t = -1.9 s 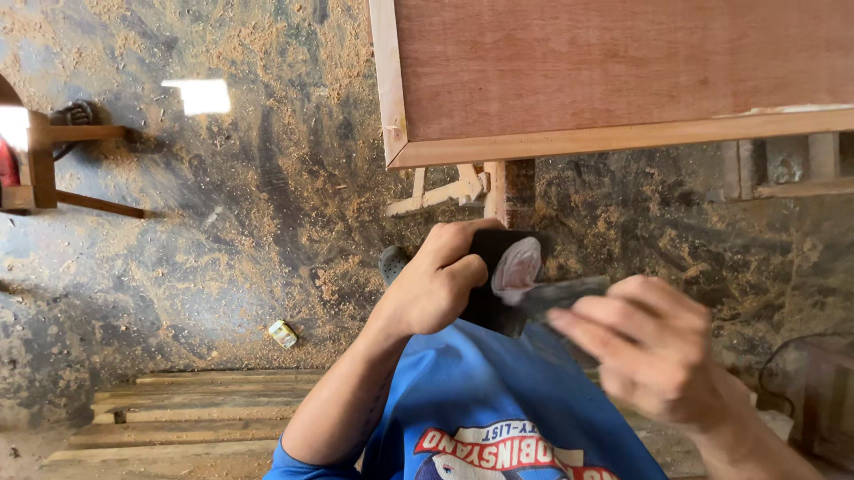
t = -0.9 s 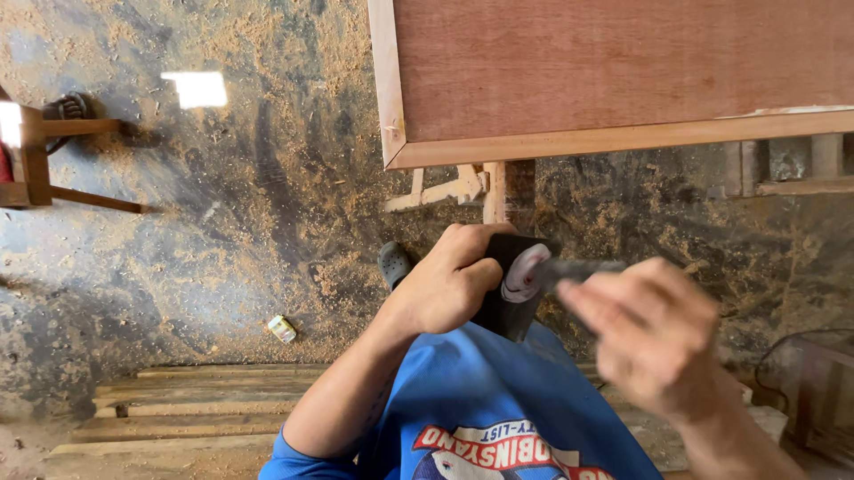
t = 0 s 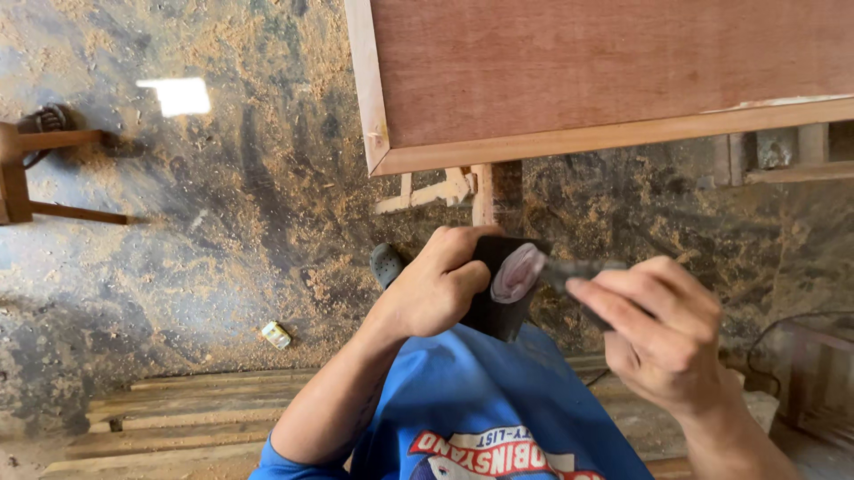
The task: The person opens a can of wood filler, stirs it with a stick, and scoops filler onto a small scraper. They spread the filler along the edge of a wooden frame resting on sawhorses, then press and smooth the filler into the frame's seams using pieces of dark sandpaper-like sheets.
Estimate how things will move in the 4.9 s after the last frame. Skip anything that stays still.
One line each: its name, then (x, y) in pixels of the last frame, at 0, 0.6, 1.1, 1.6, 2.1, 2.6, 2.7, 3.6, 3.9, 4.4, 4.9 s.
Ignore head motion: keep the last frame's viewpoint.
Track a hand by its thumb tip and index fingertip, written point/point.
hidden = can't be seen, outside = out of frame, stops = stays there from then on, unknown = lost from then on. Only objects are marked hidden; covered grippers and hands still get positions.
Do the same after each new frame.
flat metal scraper blade: (504, 285) (514, 293) (513, 294) (510, 292) (511, 294) (509, 298) (507, 298) (501, 305) (504, 306) (494, 308) (486, 302)
flat metal scraper blade: (583, 280) (588, 290) (590, 287) (580, 287) (566, 297) (578, 289) (561, 296) (569, 326) (549, 338) (533, 345) (539, 327)
left hand: (484, 276)/(510, 256) (494, 281)/(519, 263) (491, 284)/(523, 262) (486, 279)/(520, 266) (487, 282)/(518, 265) (490, 276)/(515, 237) (485, 293)/(523, 265) (478, 293)/(515, 262) (485, 294)/(508, 249) (480, 292)/(501, 259) (463, 291)/(497, 268)
right hand: (588, 299)/(565, 293) (612, 319)/(580, 292) (622, 323)/(588, 295) (610, 318)/(573, 294) (586, 331)/(569, 317) (608, 316)/(587, 293) (594, 326)/(564, 303) (600, 343)/(564, 323) (584, 353)/(547, 329) (568, 360)/(537, 335) (573, 346)/(540, 330)

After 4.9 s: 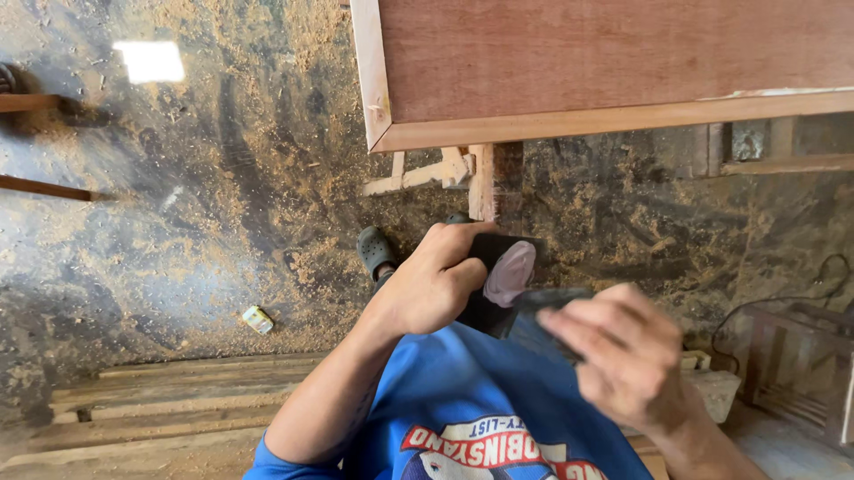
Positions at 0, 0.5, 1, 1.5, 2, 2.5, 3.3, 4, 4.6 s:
flat metal scraper blade: (498, 283) (503, 282) (507, 290) (506, 297) (482, 292) (479, 282) (486, 259) (501, 247) (495, 224)
flat metal scraper blade: (550, 308) (549, 288) (564, 295) (577, 288) (543, 306) (549, 294) (582, 295) (577, 308) (566, 297)
left hand: (476, 271)/(508, 247) (485, 270)/(516, 242) (487, 275)/(512, 249) (485, 284)/(512, 258) (461, 279)/(496, 247) (458, 269)/(487, 240) (436, 240)/(477, 204) (454, 227)/(501, 200) (464, 214)/(471, 177)
right hand: (584, 328)/(552, 311) (589, 317)/(558, 287) (597, 323)/(569, 301) (600, 314)/(582, 292) (572, 324)/(540, 309) (570, 315)/(535, 301) (576, 323)/(571, 304) (577, 292)/(579, 273) (577, 301)/(597, 285)

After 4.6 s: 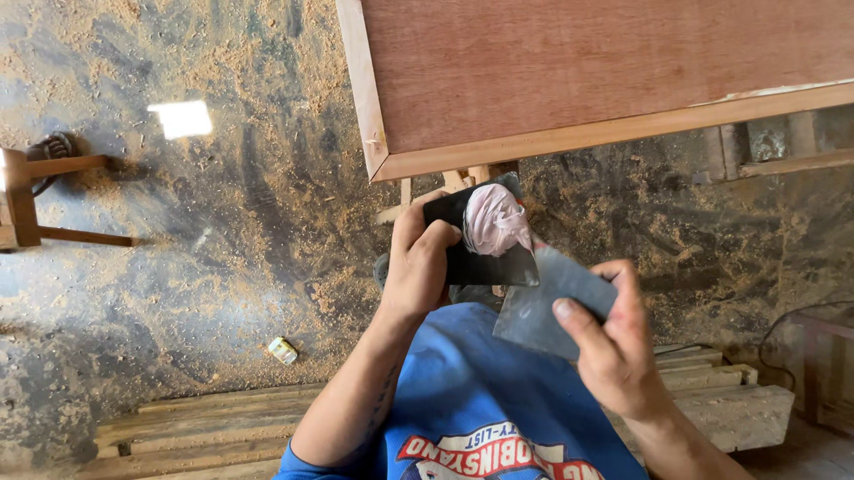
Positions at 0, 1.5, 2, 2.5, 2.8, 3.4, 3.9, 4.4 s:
flat metal scraper blade: (480, 237) (500, 260) (472, 209) (525, 216) (500, 212) (467, 201) (462, 184) (482, 202)
flat metal scraper blade: (552, 301) (552, 250) (589, 266) (594, 281) (569, 262) (563, 217) (533, 295) (572, 238)
left hand: (450, 229)/(455, 195) (499, 228)/(507, 224) (456, 175)/(475, 181) (494, 198)/(507, 179) (467, 198)/(483, 177) (430, 194)/(447, 162) (430, 184)/(431, 149) (468, 239)/(443, 205)
right hand: (563, 305)/(581, 288) (549, 233)/(557, 224) (594, 258)/(598, 244) (582, 302)/(601, 278) (552, 270)/(562, 252) (567, 234)/(550, 230) (551, 298)/(539, 284) (580, 244)/(583, 223)

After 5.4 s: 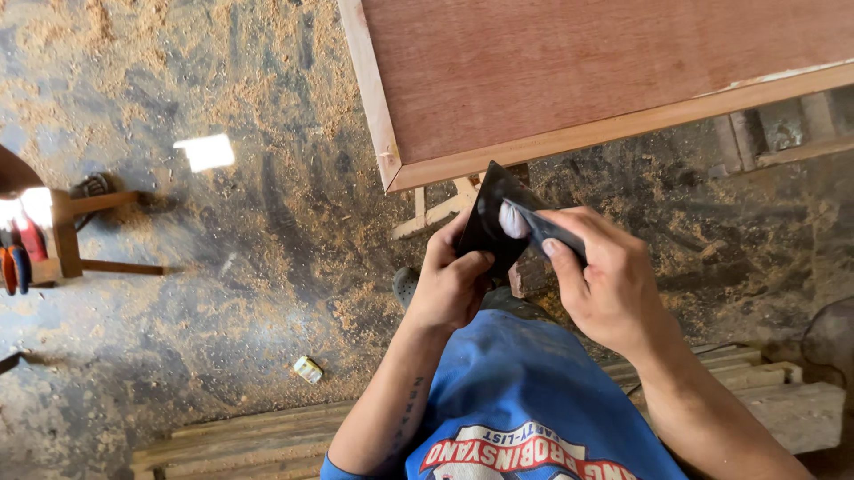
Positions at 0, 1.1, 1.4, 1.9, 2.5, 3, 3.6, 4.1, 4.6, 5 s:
flat metal scraper blade: (491, 224) (497, 242) (496, 244) (495, 235) (498, 236) (502, 243) (495, 237) (494, 226) (530, 270) (534, 277)
flat metal scraper blade: (550, 232) (525, 242) (531, 247) (538, 233) (552, 244) (578, 298) (613, 242) (566, 318) (631, 246) (592, 259)
left hand: (495, 257)/(512, 205) (500, 268)/(513, 222) (495, 277)/(512, 233) (494, 263)/(504, 225) (493, 272)/(504, 229) (476, 247)/(496, 223) (464, 234)/(471, 227) (467, 228)/(479, 218) (506, 245)/(531, 223) (526, 245)/(535, 233)
right hand: (553, 240)/(544, 214) (551, 252)/(526, 238) (542, 254)/(523, 243) (553, 249)/(535, 232) (568, 255)/(552, 228) (571, 303)/(561, 277) (626, 272)/(617, 244) (591, 327)/(573, 299) (637, 225)/(648, 201) (592, 238)/(596, 216)

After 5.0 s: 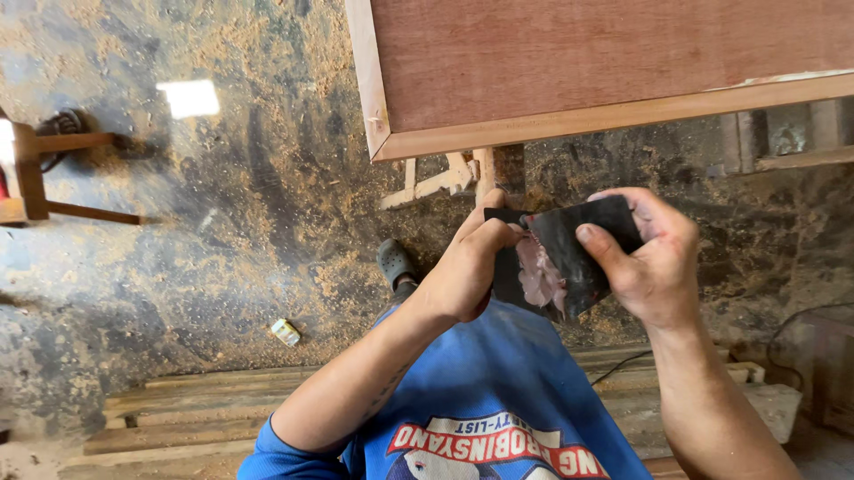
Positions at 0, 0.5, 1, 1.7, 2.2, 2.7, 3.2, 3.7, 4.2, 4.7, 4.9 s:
flat metal scraper blade: (519, 264) (472, 229) (519, 188) (499, 188) (505, 181) (494, 168) (530, 211) (501, 217) (508, 229) (505, 200) (514, 189)
flat metal scraper blade: (580, 251) (523, 268) (662, 254) (579, 243) (632, 206) (608, 247) (583, 235) (640, 235) (585, 244) (588, 262) (679, 215)
left hand: (514, 230)/(525, 218) (462, 184)/(477, 192) (483, 162)/(502, 146) (467, 166)/(486, 142) (475, 172)/(473, 153) (459, 153)/(467, 135) (501, 191)/(520, 175) (473, 177)/(502, 168) (499, 182)/(513, 195) (482, 159)/(502, 172) (482, 159)/(509, 145)
right hand: (583, 230)/(590, 207) (523, 253)/(525, 237) (687, 285)/(723, 293) (563, 259)/(577, 250) (666, 220)/(662, 194) (635, 223)/(638, 222) (601, 209)/(576, 202) (661, 216)/(665, 210) (571, 230)/(587, 217) (591, 242)/(591, 233) (713, 213)/(727, 205)

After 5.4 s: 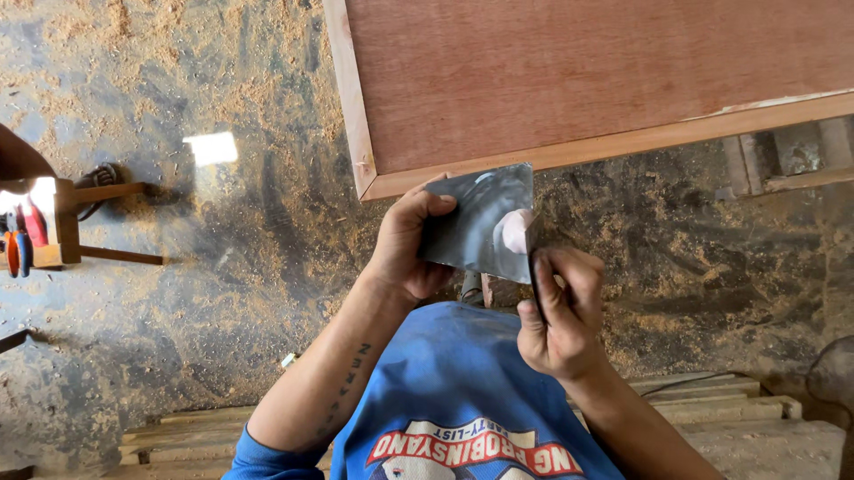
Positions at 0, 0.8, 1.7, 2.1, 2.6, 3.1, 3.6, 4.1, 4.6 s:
flat metal scraper blade: (480, 223) (465, 212) (350, 259) (329, 232) (297, 199) (263, 206) (224, 190) (228, 181) (268, 210)
flat metal scraper blade: (536, 269) (540, 271) (509, 315) (477, 215) (388, 265) (372, 245) (415, 303) (459, 363) (451, 327)
left hand: (448, 203)/(464, 186) (438, 203)/(444, 188) (315, 261)/(335, 237) (303, 235)/(319, 214) (264, 197)/(292, 181) (233, 202)/(264, 187) (194, 189)/(219, 172) (198, 177)/(228, 161) (238, 206)/(274, 187)
right hand: (520, 297)/(536, 255) (569, 276)/(547, 269) (553, 306)/(520, 304) (475, 218)/(472, 211) (390, 241)/(396, 260) (387, 215)/(396, 218) (322, 245)/(327, 255) (482, 312)/(487, 308) (495, 305)/(459, 299)

